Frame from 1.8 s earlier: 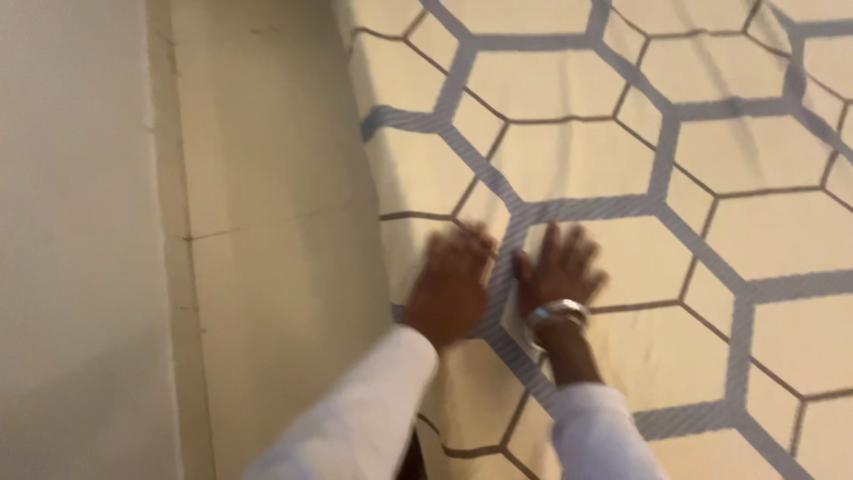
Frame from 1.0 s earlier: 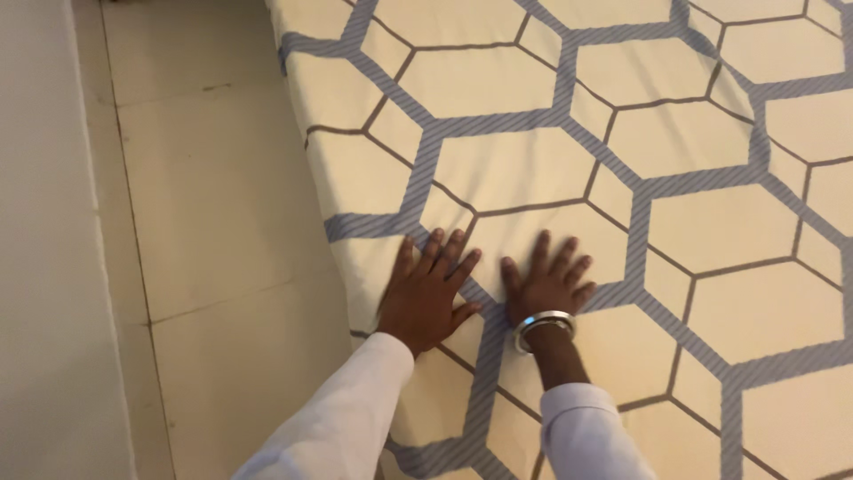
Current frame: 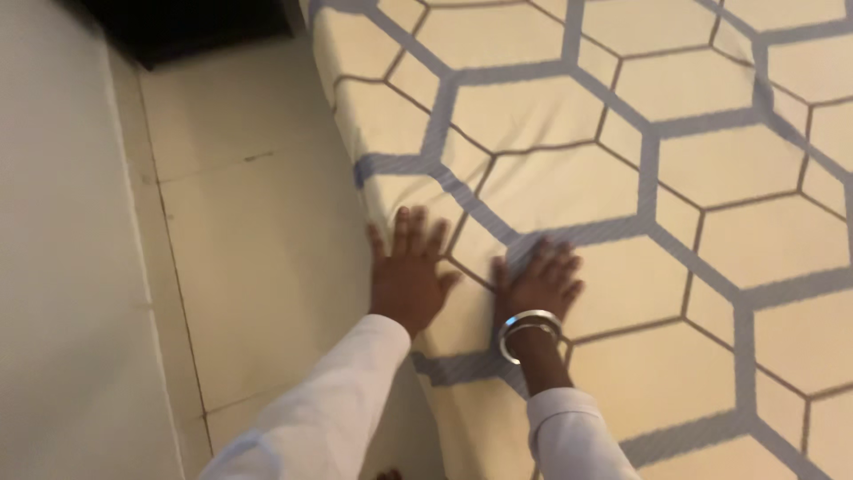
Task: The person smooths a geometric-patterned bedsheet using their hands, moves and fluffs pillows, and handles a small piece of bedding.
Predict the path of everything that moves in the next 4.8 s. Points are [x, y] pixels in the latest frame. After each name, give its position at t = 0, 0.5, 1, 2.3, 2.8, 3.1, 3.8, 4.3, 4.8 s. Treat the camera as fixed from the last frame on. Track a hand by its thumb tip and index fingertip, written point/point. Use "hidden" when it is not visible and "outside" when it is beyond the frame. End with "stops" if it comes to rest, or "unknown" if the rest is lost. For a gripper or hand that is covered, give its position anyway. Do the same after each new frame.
left hand: [460, 274]/[441, 218] [454, 275]/[453, 214] [365, 198]/[330, 157] [366, 105]/[356, 53] [288, 6]/outside [396, 32]/outside [377, 19]/outside outside outside
right hand: [487, 264]/[535, 240] [504, 238]/[550, 213] [375, 255]/[380, 210] [425, 104]/[471, 82] [305, 82]/[303, 51] [459, 46]/[503, 27] outside outside outside

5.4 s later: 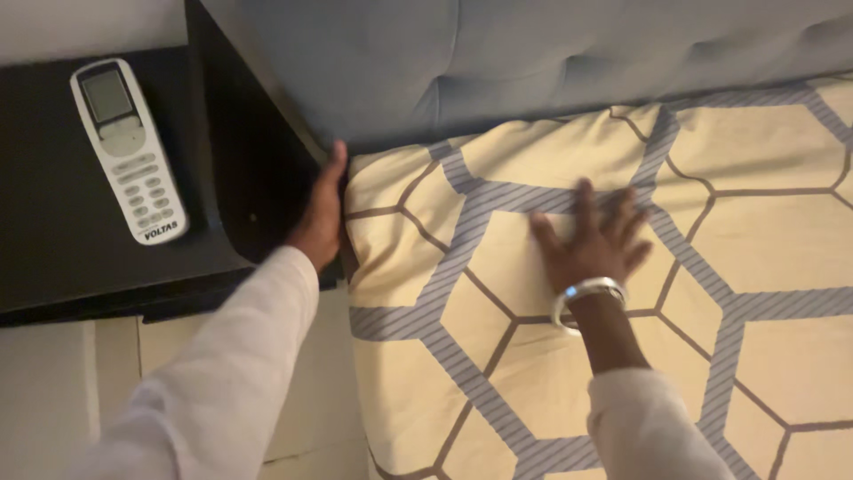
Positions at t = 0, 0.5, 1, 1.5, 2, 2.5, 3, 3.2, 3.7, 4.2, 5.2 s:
left hand: [329, 139]/[368, 154] [363, 137]/[358, 140] [492, 229]/[482, 175] [492, 294]/[487, 234] [495, 359]/[484, 294] [436, 334]/[393, 285] [495, 386]/[496, 326] [471, 398]/[463, 364] [398, 338]/[356, 293] [466, 430]/[450, 380] [491, 413]/[494, 362]
right hand: [526, 216]/[587, 179] [463, 163]/[519, 113] [531, 245]/[592, 220] [555, 303]/[621, 286] [549, 300]/[582, 263] [436, 257]/[479, 216] [504, 288]/[544, 251] [396, 282]/[444, 229] [466, 288]/[516, 248] [317, 321]/[346, 266] [386, 299]/[429, 224]

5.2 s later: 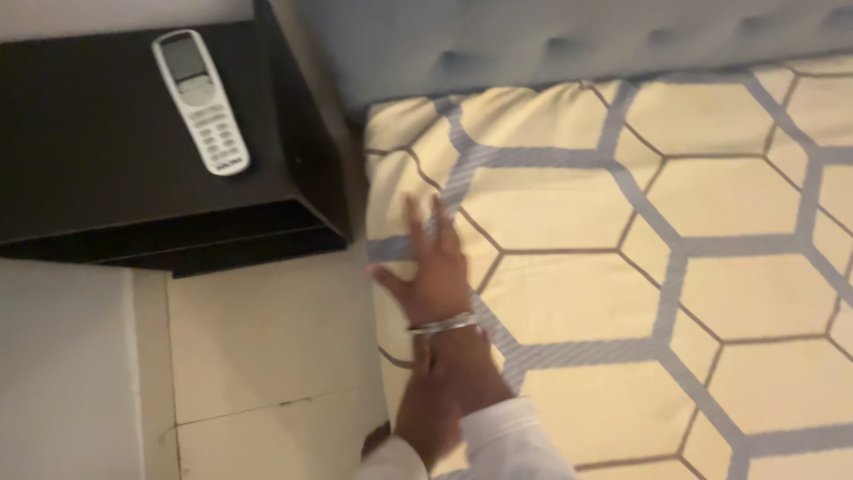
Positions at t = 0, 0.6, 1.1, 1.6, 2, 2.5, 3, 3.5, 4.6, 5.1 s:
left hand: [472, 381]/[475, 333] [518, 447]/[497, 380] [510, 463]/[495, 390] outside outside/[510, 447] outside outside outside outside outside
right hand: [373, 271]/[412, 201] [449, 332]/[479, 276] [587, 399]/[651, 377] [462, 432]/[477, 368] [586, 471]/[643, 442] outside outside outside outside outside

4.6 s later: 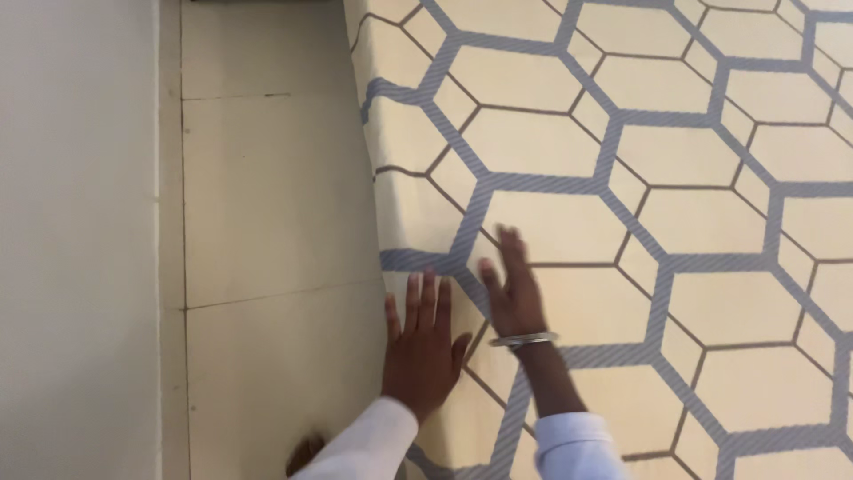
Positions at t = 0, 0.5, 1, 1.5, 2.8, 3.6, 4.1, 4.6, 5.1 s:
left hand: [466, 336]/[438, 282] [450, 328]/[424, 276] [521, 369]/[522, 306] [446, 293]/[407, 250] [440, 446]/[405, 388] [476, 410]/[419, 388] [714, 432]/[678, 385] [727, 452]/[708, 401] [777, 469]/[760, 426]
right hand: [483, 267]/[501, 235] [443, 280]/[469, 242] [559, 292]/[592, 264] [480, 271]/[487, 238] [501, 380]/[541, 337] [626, 339]/[661, 287] [688, 358]/[700, 295] [688, 389]/[692, 326] [760, 433]/[777, 373]

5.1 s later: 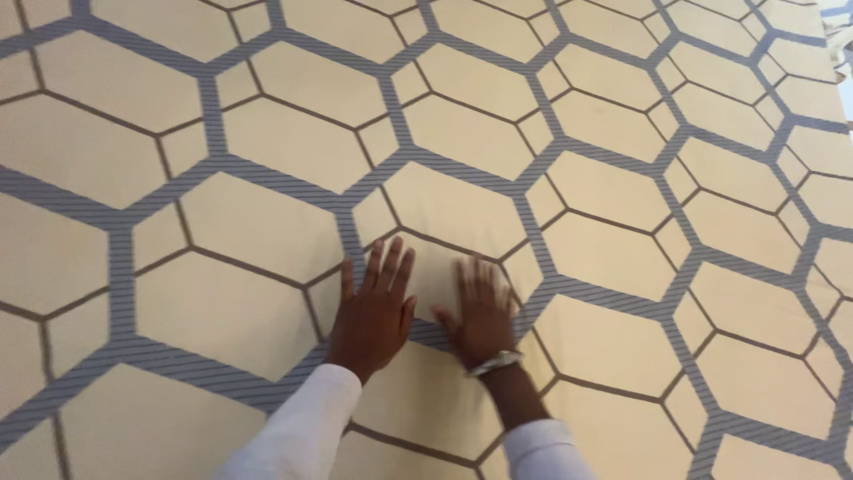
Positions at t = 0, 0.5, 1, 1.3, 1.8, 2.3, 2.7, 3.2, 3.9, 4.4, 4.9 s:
left hand: [408, 300]/[399, 255] [465, 352]/[458, 302] [476, 305]/[467, 263] [497, 303]/[478, 265] [628, 342]/[612, 307] [652, 349]/[632, 314] [677, 356]/[656, 322] [732, 354]/[714, 320] [718, 354]/[693, 328] [692, 307]/[668, 292] [671, 276]/[646, 268]
right hand: [438, 308]/[464, 262] [541, 317]/[575, 286] [474, 314]/[480, 273] [590, 306]/[613, 272] [614, 358]/[613, 320] [732, 348]/[761, 326] [679, 367]/[676, 328] [745, 340]/[762, 306] [750, 292]/[757, 260] [703, 299]/[692, 264] [692, 263]/[680, 224]

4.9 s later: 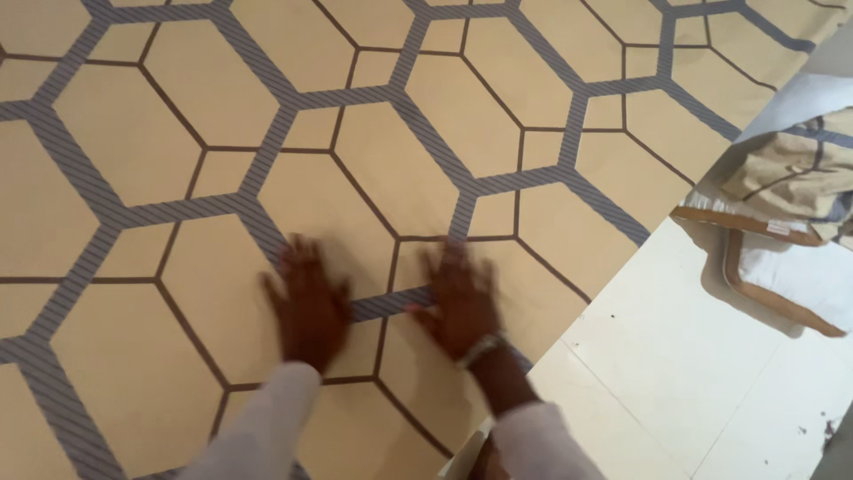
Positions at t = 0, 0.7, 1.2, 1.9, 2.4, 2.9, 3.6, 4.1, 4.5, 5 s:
beige patterned pillowcase: [797, 179] [797, 179] [797, 179] [797, 179] [797, 179] [797, 179] [797, 179] [797, 179] [790, 198] [833, 192]
left hand: [352, 284]/[318, 244] [451, 230]/[440, 190] [476, 202]/[457, 162] [452, 119]/[416, 96] [674, 119]/[669, 93] [557, 63]/[527, 43] [652, 83]/[649, 58] [647, 81]/[645, 58] [644, 84]/[640, 62] [649, 114]/[643, 90]
right hand: [416, 307]/[440, 254] [514, 223]/[545, 183] [520, 201]/[532, 160] [485, 139]/[480, 102] [694, 95]/[728, 81] [585, 61]/[584, 33] [687, 101]/[702, 77] [719, 100]/[733, 84] [754, 230]/[767, 230] [816, 231]/[809, 235]

